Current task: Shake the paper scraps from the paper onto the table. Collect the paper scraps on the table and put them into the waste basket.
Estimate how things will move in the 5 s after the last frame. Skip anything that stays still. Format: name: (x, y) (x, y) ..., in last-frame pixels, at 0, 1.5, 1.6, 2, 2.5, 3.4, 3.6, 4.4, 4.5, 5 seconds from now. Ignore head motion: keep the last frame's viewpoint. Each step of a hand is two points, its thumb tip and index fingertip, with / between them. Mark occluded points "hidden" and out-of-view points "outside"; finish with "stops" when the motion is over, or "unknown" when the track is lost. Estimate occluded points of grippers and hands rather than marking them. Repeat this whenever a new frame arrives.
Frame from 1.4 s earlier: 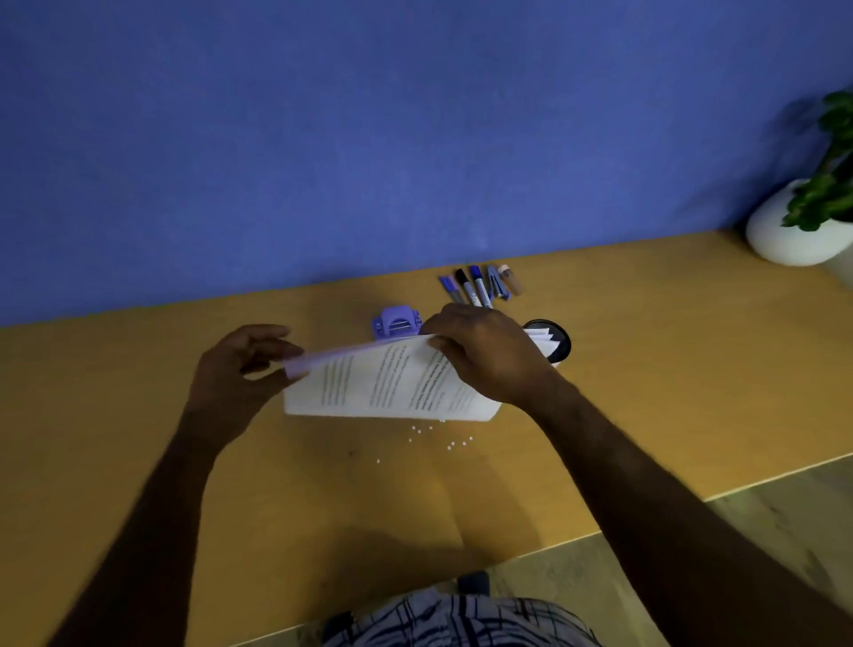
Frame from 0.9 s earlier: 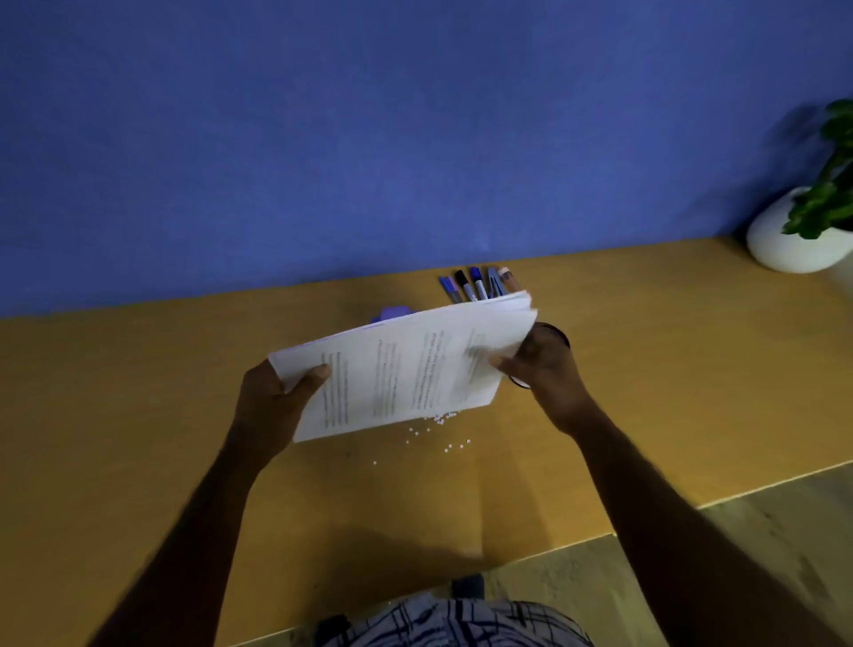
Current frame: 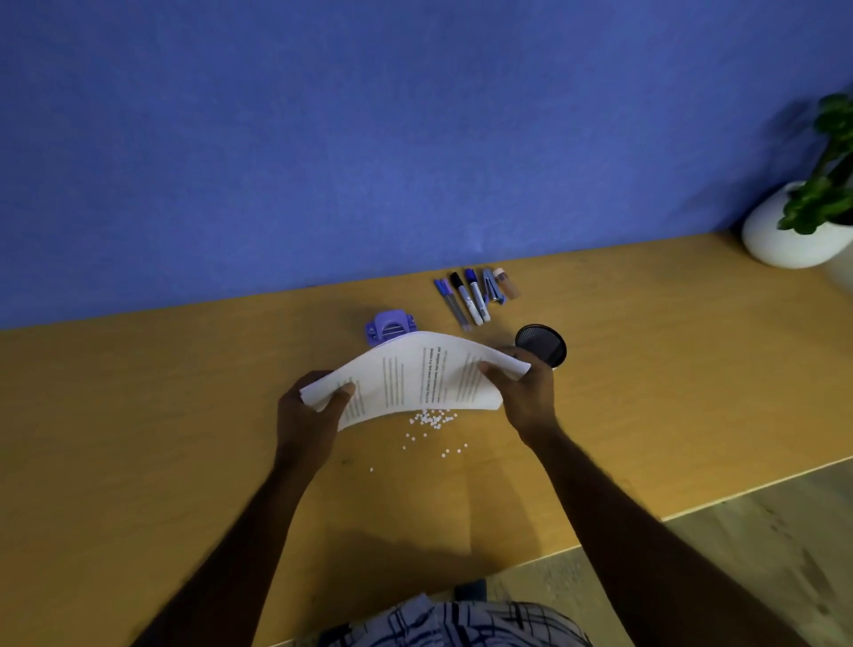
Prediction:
stack of printed white paper: (416, 375) (380, 386) (366, 394) (302, 446) (258, 477) stops
small white paper scraps: (433, 420) (433, 420) (433, 420) (433, 420) (433, 420) (433, 420) (433, 420) (433, 420) (422, 416) (414, 427)
left hand: (353, 386)/(338, 375) (315, 404)/(325, 390) (299, 408)/(310, 399) (229, 453)/(226, 436) (191, 490)/(184, 473) (210, 487)/(180, 474) (266, 490)/(244, 469) (331, 475)/(318, 456) (341, 467)/(331, 449) (395, 434)/(379, 412)
right hand: (482, 367)/(485, 356) (435, 397)/(427, 387) (420, 407)/(413, 398) (351, 442)/(351, 433) (305, 472)/(321, 457) (363, 472)/(370, 437) (361, 522)/(366, 464) (395, 464)/(408, 408) (411, 438)/(432, 383) (413, 473)/(409, 412)

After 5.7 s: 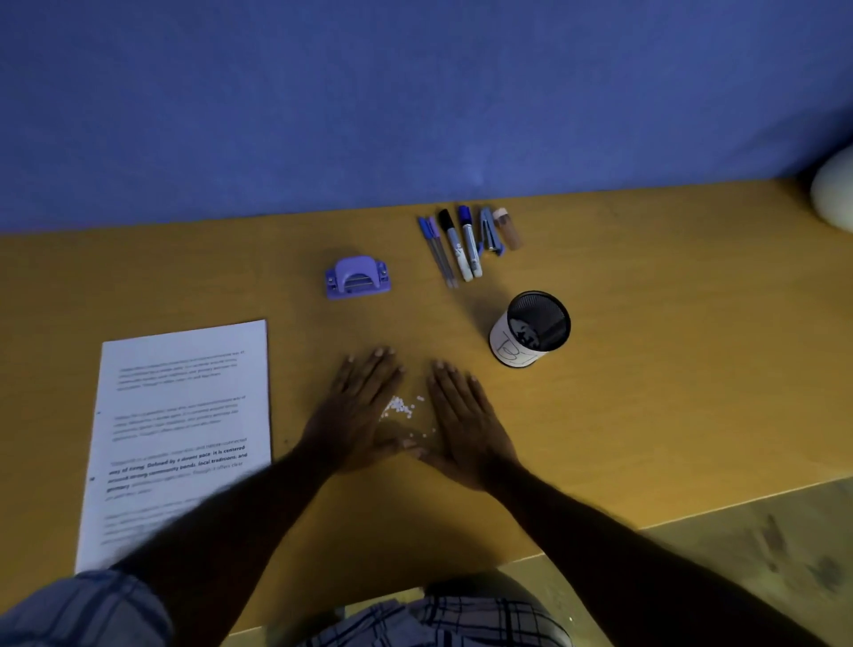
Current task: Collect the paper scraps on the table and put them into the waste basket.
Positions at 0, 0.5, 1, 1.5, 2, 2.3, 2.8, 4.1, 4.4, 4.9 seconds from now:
small white paper scraps: (401, 407) (394, 424) (397, 416) (389, 418) (396, 425) (391, 428) (392, 430) (388, 435) (388, 438) (399, 438)
left hand: (411, 439)/(397, 371) (405, 474)/(381, 400) (373, 471)/(351, 413) (389, 451)/(364, 375) (401, 500)/(387, 409) (390, 496)/(359, 406) (388, 503)/(360, 407) (370, 488)/(360, 431) (368, 482)/(359, 432) (371, 474)/(363, 433)
right hand: (411, 446)/(434, 377) (395, 486)/(411, 403) (389, 473)/(431, 412) (397, 462)/(427, 393) (405, 470)/(427, 394) (387, 471)/(396, 393) (398, 491)/(386, 411) (397, 486)/(379, 456) (393, 480)/(381, 459) (406, 443)/(398, 428)

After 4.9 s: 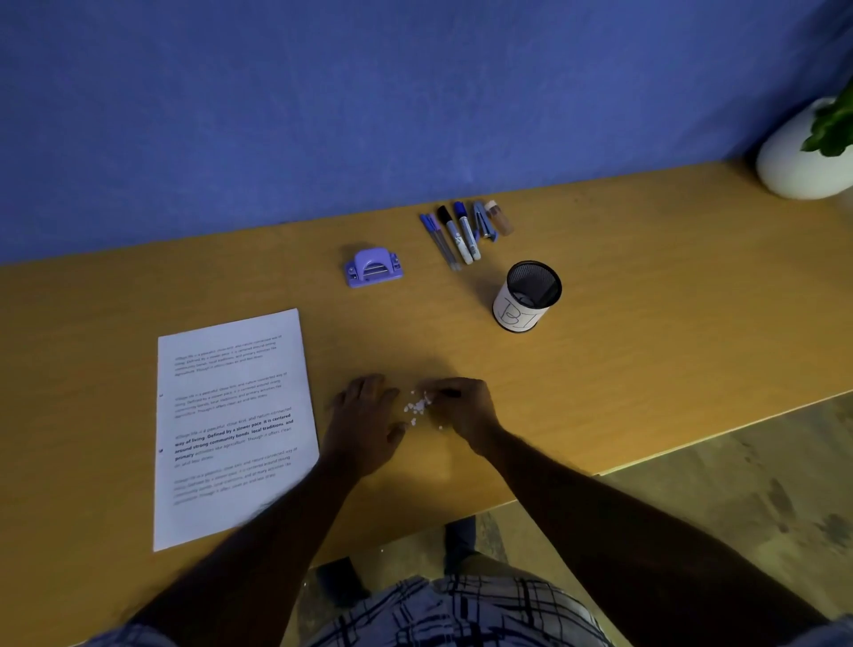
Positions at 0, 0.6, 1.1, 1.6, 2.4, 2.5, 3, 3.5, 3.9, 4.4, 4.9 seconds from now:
small white paper scraps: (421, 404) (497, 320) (532, 281) (416, 408) (416, 408) (416, 408) (408, 407) (412, 405) (410, 399) stops
left hand: (403, 428)/(391, 396) (440, 381)/(430, 354) (446, 364)/(442, 341) (434, 359)/(429, 336) (395, 419)/(385, 383) (397, 415)/(386, 381) (395, 414)/(385, 380) (416, 423)/(408, 382) (405, 406)/(402, 382) (408, 398)/(408, 392) (403, 393)/(402, 389)
right hand: (431, 398)/(422, 386) (505, 323)/(501, 311) (551, 276)/(543, 268) (548, 270)/(536, 276) (479, 400)/(474, 385) (467, 436)/(461, 416) (412, 406)/(408, 393) (453, 411)/(446, 388) (429, 417)/(430, 385) (412, 401)/(410, 392) (415, 393)/(415, 391)

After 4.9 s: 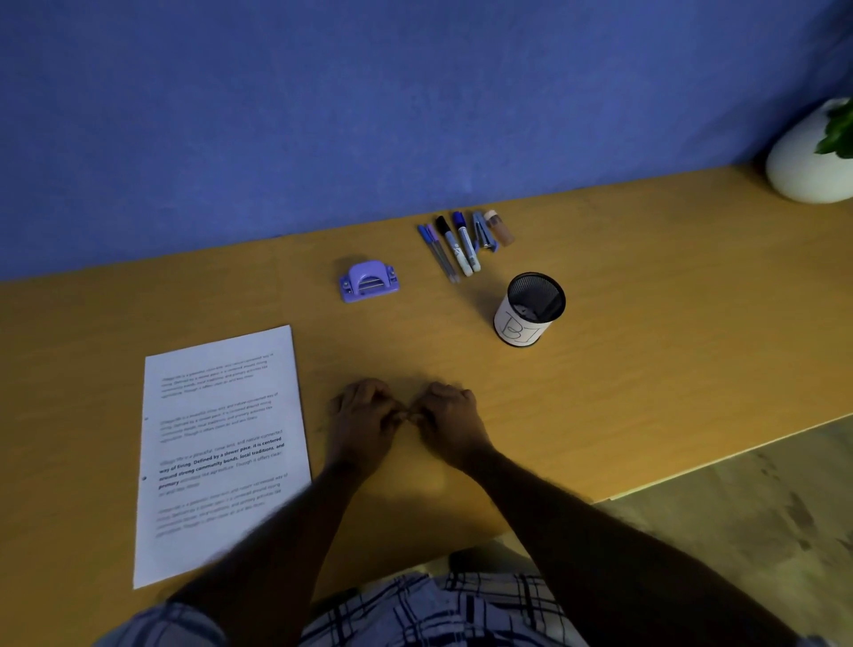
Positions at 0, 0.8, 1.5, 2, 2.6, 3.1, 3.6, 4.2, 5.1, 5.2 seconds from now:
small white paper scraps: (408, 414) (436, 387) (538, 290) (532, 292) (408, 417) (408, 417) (398, 415) (390, 416) (423, 403) (426, 397)
left hand: (401, 413)/(399, 408) (435, 379)/(439, 385) (534, 278)/(536, 282) (524, 287)/(526, 287) (481, 315)/(493, 301) (400, 399)/(403, 384) (374, 417)/(368, 404) (365, 408)/(368, 402) (391, 400)/(396, 390) (403, 396)/(405, 388)
right hand: (413, 413)/(413, 411) (453, 386)/(444, 393) (557, 284)/(550, 290) (548, 292)/(538, 288) (538, 318)/(527, 310) (442, 420)/(430, 411) (413, 418)/(406, 414) (421, 448)/(400, 425) (432, 400)/(429, 395) (437, 394)/(434, 386)

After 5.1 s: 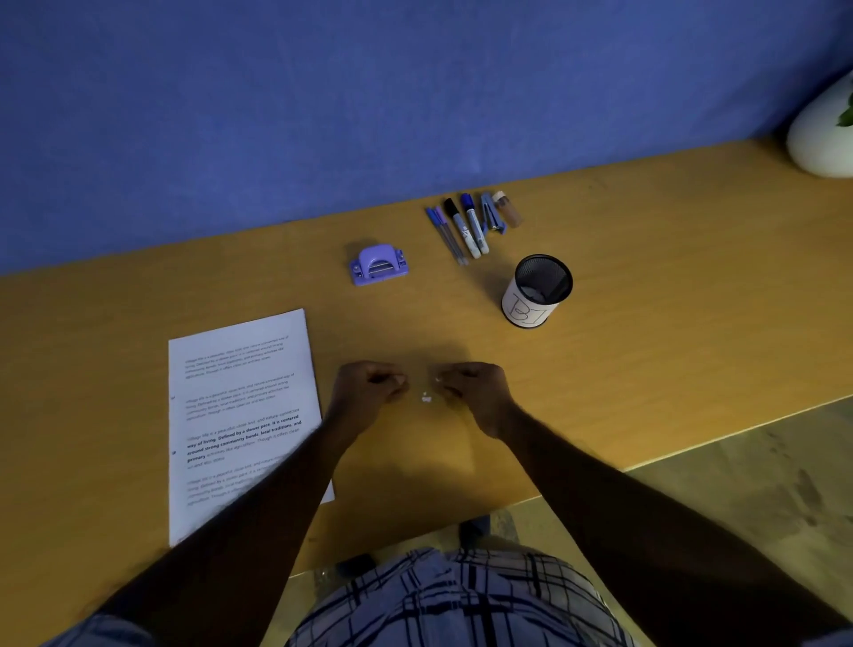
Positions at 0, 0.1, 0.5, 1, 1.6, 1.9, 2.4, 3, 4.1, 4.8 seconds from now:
small white paper scraps: (432, 383) (434, 377) (490, 315) (544, 261) (426, 397) stops
left hand: (401, 380)/(405, 371) (412, 377)/(414, 369) (483, 315)/(482, 305) (540, 260)/(545, 244) (527, 248)/(541, 237) (494, 273)/(505, 255) (420, 402)/(419, 393) (422, 399)/(425, 395) (418, 358)/(413, 367) (400, 359)/(400, 361)
right hand: (440, 380)/(437, 375) (445, 374)/(442, 367) (500, 318)/(496, 311) (559, 264)/(554, 260) (564, 260)/(553, 261) (542, 275)/(529, 277) (461, 392)/(454, 386) (437, 404)/(436, 394) (465, 370)/(462, 383) (435, 406)/(430, 397)

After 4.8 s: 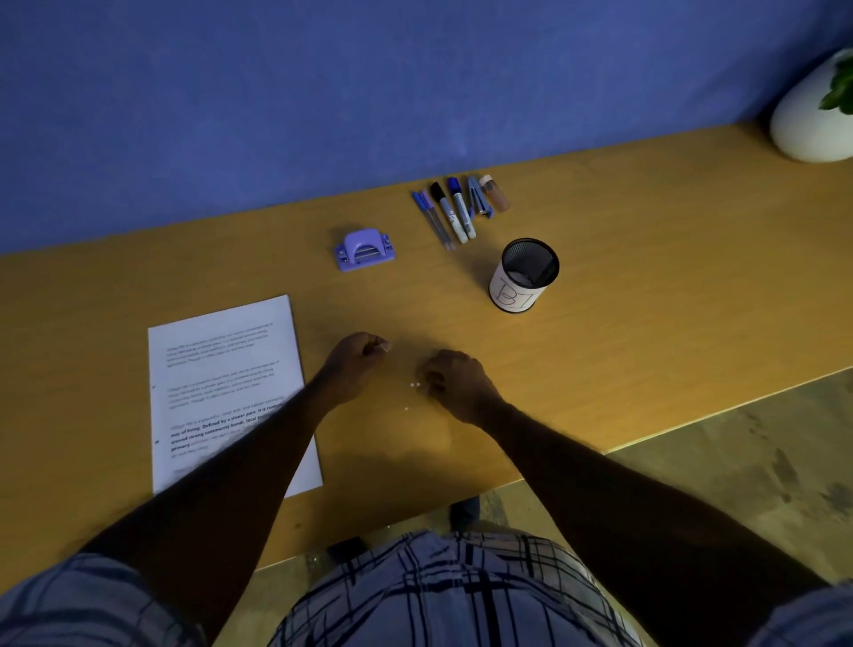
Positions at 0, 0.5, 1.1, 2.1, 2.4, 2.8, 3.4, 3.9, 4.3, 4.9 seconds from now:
left hand: (388, 344)/(388, 347) (381, 354)/(380, 358) (374, 362)/(374, 365) (523, 238)/(524, 242) (533, 246)/(530, 242) (515, 246)/(533, 239) (409, 346)/(408, 345) (406, 407)/(399, 396) (410, 406)/(405, 401) (397, 389)/(391, 393)
right hand: (423, 391)/(418, 382) (418, 384)/(419, 382) (421, 385)/(417, 383) (562, 252)/(550, 248) (561, 252)/(552, 249) (575, 253)/(555, 246) (456, 355)/(453, 351) (416, 391)/(415, 383) (419, 386)/(414, 385) (433, 379)/(434, 380)

